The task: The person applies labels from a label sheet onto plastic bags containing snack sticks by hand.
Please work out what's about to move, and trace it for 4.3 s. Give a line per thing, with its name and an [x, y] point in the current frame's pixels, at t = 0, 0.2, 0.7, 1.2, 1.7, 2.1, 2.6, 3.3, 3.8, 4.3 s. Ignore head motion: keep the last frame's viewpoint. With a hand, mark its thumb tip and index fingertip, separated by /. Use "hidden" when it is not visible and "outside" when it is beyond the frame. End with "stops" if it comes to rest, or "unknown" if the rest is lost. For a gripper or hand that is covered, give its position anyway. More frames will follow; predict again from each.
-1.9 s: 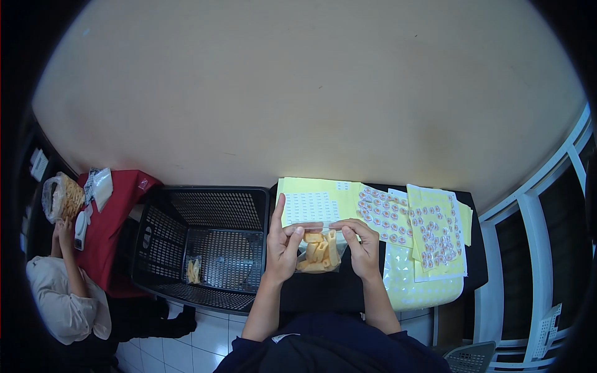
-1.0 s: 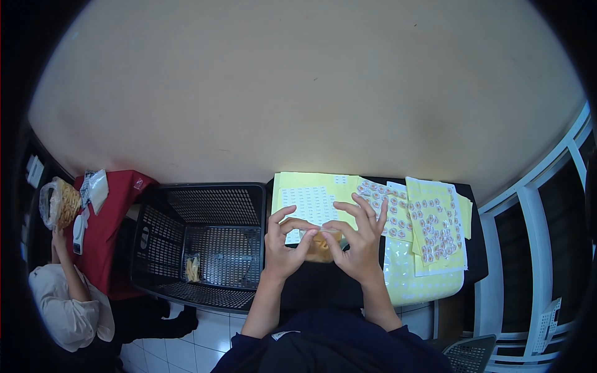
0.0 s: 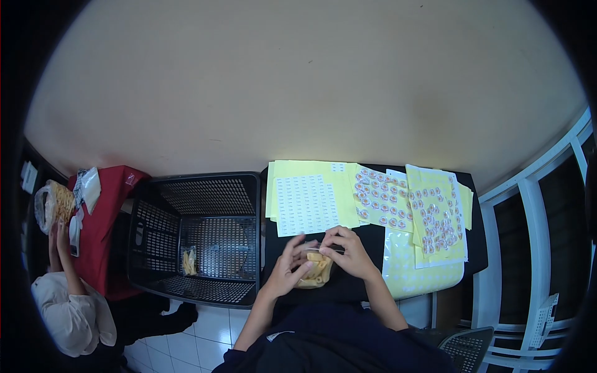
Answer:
clear zip bag of snack sticks: [314, 268] [309, 252] [285, 234] [289, 234] [293, 232] [317, 232] [328, 235] [348, 260] [351, 274] [357, 276]
small white label: hidden hidden hidden hidden [330, 186] [328, 206] [318, 223] [334, 249] [341, 257] [344, 253]
left hand: [311, 260]/[304, 236] [297, 243]/[302, 234] [276, 224]/[290, 215] [276, 223]/[290, 214] [278, 222]/[293, 215] [308, 224]/[306, 211] [326, 231]/[324, 215] [326, 248]/[338, 240] [343, 255]/[350, 253] [349, 250]/[358, 253]
right hand: [323, 251]/[326, 247] [328, 215]/[328, 210] [330, 191]/[337, 178] [331, 188]/[333, 182] [331, 187]/[332, 186] [329, 205]/[329, 206] [324, 223]/[327, 223] [339, 251]/[350, 253] [356, 261]/[365, 261] [376, 263]/[387, 249]

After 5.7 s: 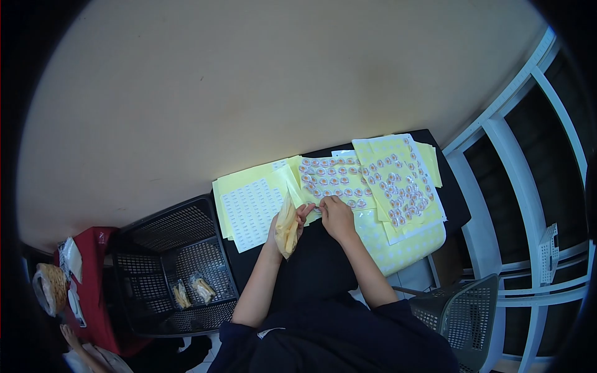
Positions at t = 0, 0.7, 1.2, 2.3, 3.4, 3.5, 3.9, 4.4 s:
clear zip bag of snack sticks: [286, 227] [266, 209] [262, 211] [274, 213] [284, 233] [283, 232] [288, 233] [294, 236]
round pink logo sticker: [316, 208] [294, 213] [279, 214] [287, 219] [291, 236] [290, 235] [294, 237] [300, 243]
left hand: [286, 204]/[306, 204] [236, 216]/[237, 208] [239, 231]/[237, 219] [280, 215]/[241, 198] [277, 228]/[267, 204] [278, 228]/[268, 205] [284, 230]/[274, 206] [302, 248]/[271, 210]
right hand: [325, 209]/[324, 206] [294, 218]/[296, 216] [281, 219]/[281, 219] [291, 221]/[306, 205] [300, 230]/[299, 228] [300, 231]/[299, 228] [301, 232]/[302, 230] [301, 236]/[328, 186]

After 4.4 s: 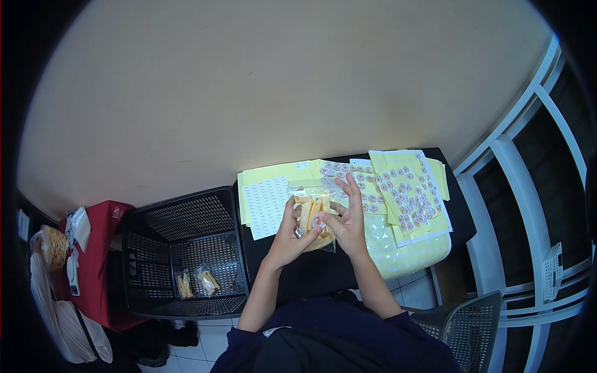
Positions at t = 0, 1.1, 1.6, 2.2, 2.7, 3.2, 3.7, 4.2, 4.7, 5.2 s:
clear zip bag of snack sticks: [313, 216] [350, 248] [379, 255] [445, 277] [474, 323] hidden hidden hidden hidden hidden
clear zip bag of snack sticks: [208, 282] [208, 282] [208, 282] [208, 282] [208, 282] [208, 282] [208, 282] [208, 282] [202, 275] [196, 262]
round pink logo sticker: [318, 223] [351, 258] [380, 261] [445, 283] hidden hidden hidden hidden hidden hidden
left hand: [320, 228]/[295, 193] [349, 248]/[347, 234] [380, 254]/[376, 230] [448, 276]/[445, 266] [445, 268]/[442, 243] [386, 258]/[377, 246] [260, 302]/[271, 297] [188, 274]/[182, 277] [210, 269]/[191, 278] [201, 257]/[184, 261]
right hand: [321, 215]/[348, 175] [349, 262]/[391, 234] [386, 263]/[416, 232] [450, 281]/[472, 255] [478, 326]/[483, 330] [482, 311]/[486, 323] [336, 261]/[333, 259] [268, 304]/[257, 286] [265, 294]/[263, 286] [257, 291]/[254, 281]

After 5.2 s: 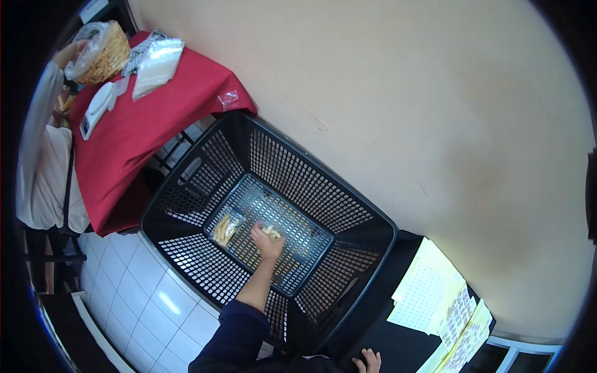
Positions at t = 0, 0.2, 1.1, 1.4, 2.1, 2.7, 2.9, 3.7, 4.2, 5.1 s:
clear zip bag of snack sticks: [270, 234] [281, 228] outside outside outside outside outside outside outside outside
left hand: [280, 235]/[258, 221] [295, 230]/[262, 216] outside outside outside outside outside outside outside/[489, 371] outside
right hand: [352, 368]/[357, 358] outside/[373, 358] outside outside outside outside outside outside outside outside

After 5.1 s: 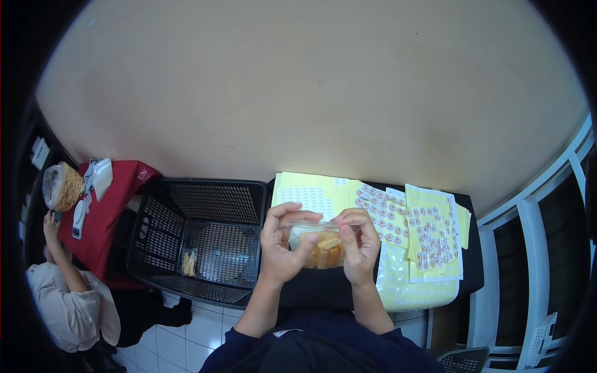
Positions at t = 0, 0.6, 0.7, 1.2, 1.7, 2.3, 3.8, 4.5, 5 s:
clear zip bag of snack sticks: [321, 246] [320, 236] [319, 235] [317, 245] [317, 240] [323, 277] [306, 238] [318, 239] [326, 245]
small white label: hidden hidden hidden hidden hidden hidden [338, 200] [309, 223] [314, 235]
left hand: [315, 231]/[300, 204] [302, 224]/[300, 224] [304, 224]/[302, 224] [315, 236]/[312, 227] [313, 230]/[312, 226] [318, 265]/[316, 262] [292, 227]/[301, 222] [317, 234]/[313, 221] [316, 241]/[320, 230]
right hand: [339, 228]/[338, 224] [344, 229]/[354, 212] [336, 234]/[347, 215] [327, 233]/[328, 233] [326, 230]/[327, 228] [326, 264]/[329, 263] [332, 201]/[333, 197] [315, 224]/[317, 224] [319, 235]/[327, 234]

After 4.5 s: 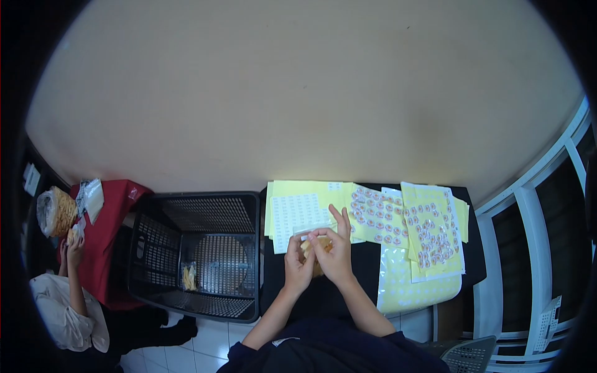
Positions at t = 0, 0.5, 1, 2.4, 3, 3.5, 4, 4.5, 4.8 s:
clear zip bag of snack sticks: [316, 252] [324, 259] [334, 285] [366, 283] [366, 275] [352, 276] [347, 274] [335, 269] [334, 268]
round pink logo sticker: hidden hidden hidden [422, 265] [409, 273] [355, 278] [345, 278] [335, 271] [338, 274]
small white label: [305, 237] [312, 249] [321, 266] [354, 266] [351, 254] hidden hidden hidden hidden
left hand: [315, 247]/[309, 233] [313, 255]/[317, 243] [321, 263]/[327, 265] [363, 281]/[358, 266] [357, 269]/[356, 256] [343, 270]/[342, 255] [347, 280]/[338, 253] [331, 271]/[325, 249] [331, 269]/[325, 248]
right hand: [311, 238]/[314, 237] [317, 250]/[324, 248] [354, 281]/[357, 279] [424, 267]/[427, 267] [413, 270]/[410, 267] [355, 277]/[361, 261] [348, 272]/[377, 241] [355, 270]/[370, 248] [343, 282]/[351, 281]

